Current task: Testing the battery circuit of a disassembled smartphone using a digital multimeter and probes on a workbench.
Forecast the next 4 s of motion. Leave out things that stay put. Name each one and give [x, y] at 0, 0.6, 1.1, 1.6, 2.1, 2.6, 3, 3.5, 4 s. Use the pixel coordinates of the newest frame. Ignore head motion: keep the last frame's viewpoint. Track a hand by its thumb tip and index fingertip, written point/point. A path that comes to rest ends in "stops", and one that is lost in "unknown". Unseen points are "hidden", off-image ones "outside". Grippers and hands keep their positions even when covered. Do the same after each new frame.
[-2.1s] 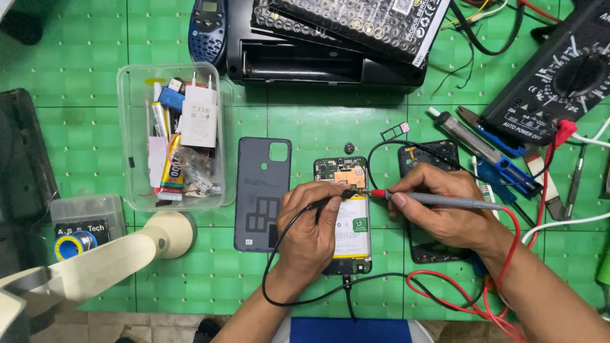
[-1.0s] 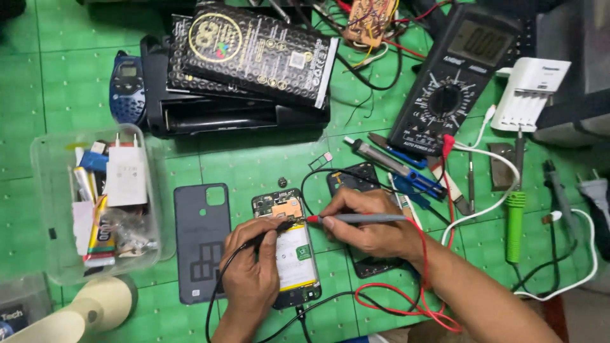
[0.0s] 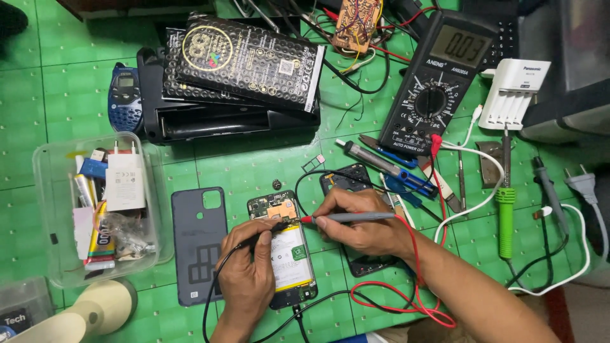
grey multimeter probe with red tip: [349, 217] [349, 218] [350, 220] [373, 207] [372, 221] outside outside [307, 338] [315, 328]
black multimeter probe: [263, 235] [264, 235] [262, 236] [249, 243] [232, 243] [231, 255] [250, 247] [252, 243] [255, 247]
left hand: [265, 233]/[272, 228] [264, 234]/[273, 227] [265, 236]/[273, 227] [254, 244]/[261, 231] [252, 252]/[250, 241] [261, 277]/[247, 261] [266, 311]/[260, 267] [273, 314]/[261, 255] [283, 315]/[263, 253]
right hand: [318, 220]/[320, 219] [319, 220]/[319, 220] [318, 222]/[319, 221] [344, 190]/[333, 181] [337, 219]/[339, 207] [300, 340]/[323, 323] [284, 329]/[306, 317] [285, 318]/[301, 313] [297, 309]/[308, 307]

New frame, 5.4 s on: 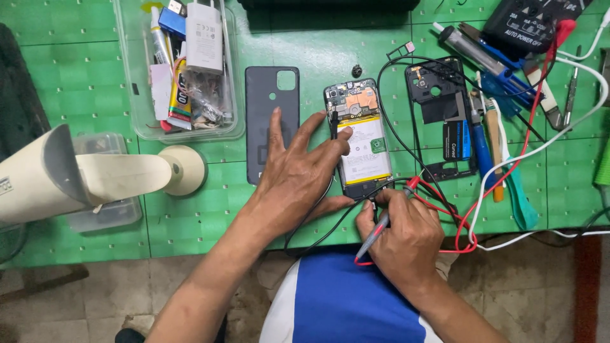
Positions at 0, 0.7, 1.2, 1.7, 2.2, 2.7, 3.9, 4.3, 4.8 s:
grey multimeter probe with red tip: [385, 219] [391, 226] [389, 226] [387, 227] [387, 226] [439, 262] [457, 77] [461, 78] [465, 87]
black multimeter probe: [334, 131] [335, 126] [331, 79] [333, 79] [332, 78] [326, 77] [344, 68] [339, 89] [335, 96]
left hand: [351, 204]/[346, 131] [354, 204]/[349, 132] [337, 114]/[340, 89] [339, 113]/[340, 88] [338, 111]/[340, 88] [346, 98]/[344, 77] [350, 92]/[354, 52] [354, 90]/[354, 74] [345, 93]/[349, 91]
right hand: [372, 204]/[382, 200] [369, 208]/[384, 208] [371, 206]/[383, 208] [370, 205]/[382, 211] [368, 204]/[381, 210] [409, 255]/[405, 221] [421, 80]/[405, 77] [417, 87]/[407, 77] [422, 97]/[417, 87]

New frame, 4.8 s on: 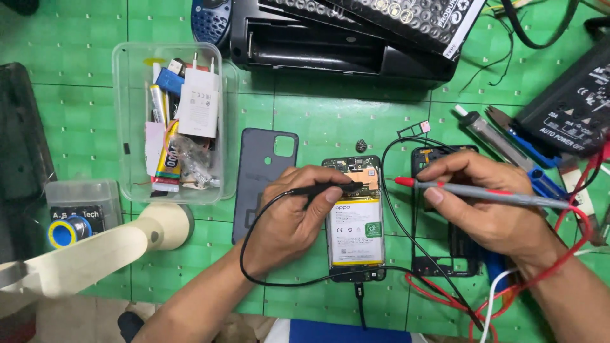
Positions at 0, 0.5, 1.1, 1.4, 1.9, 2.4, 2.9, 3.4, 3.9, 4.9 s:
black multimeter probe: [326, 189] [337, 201] [339, 208] [292, 197] [347, 220] [351, 222] [354, 220] [355, 219] [333, 199] [331, 214]
left hand: [336, 192]/[344, 182] [347, 202]/[359, 199] [350, 210]/[371, 195] [299, 198]/[324, 203] [357, 230]/[352, 218] [361, 228]/[362, 206] [363, 229]/[363, 209] [363, 228]/[364, 207] [344, 213]/[342, 201] [337, 223]/[336, 204]
right hand: [428, 192]/[425, 177] [435, 184]/[429, 175] [434, 185]/[427, 175] [439, 182]/[429, 174] stops

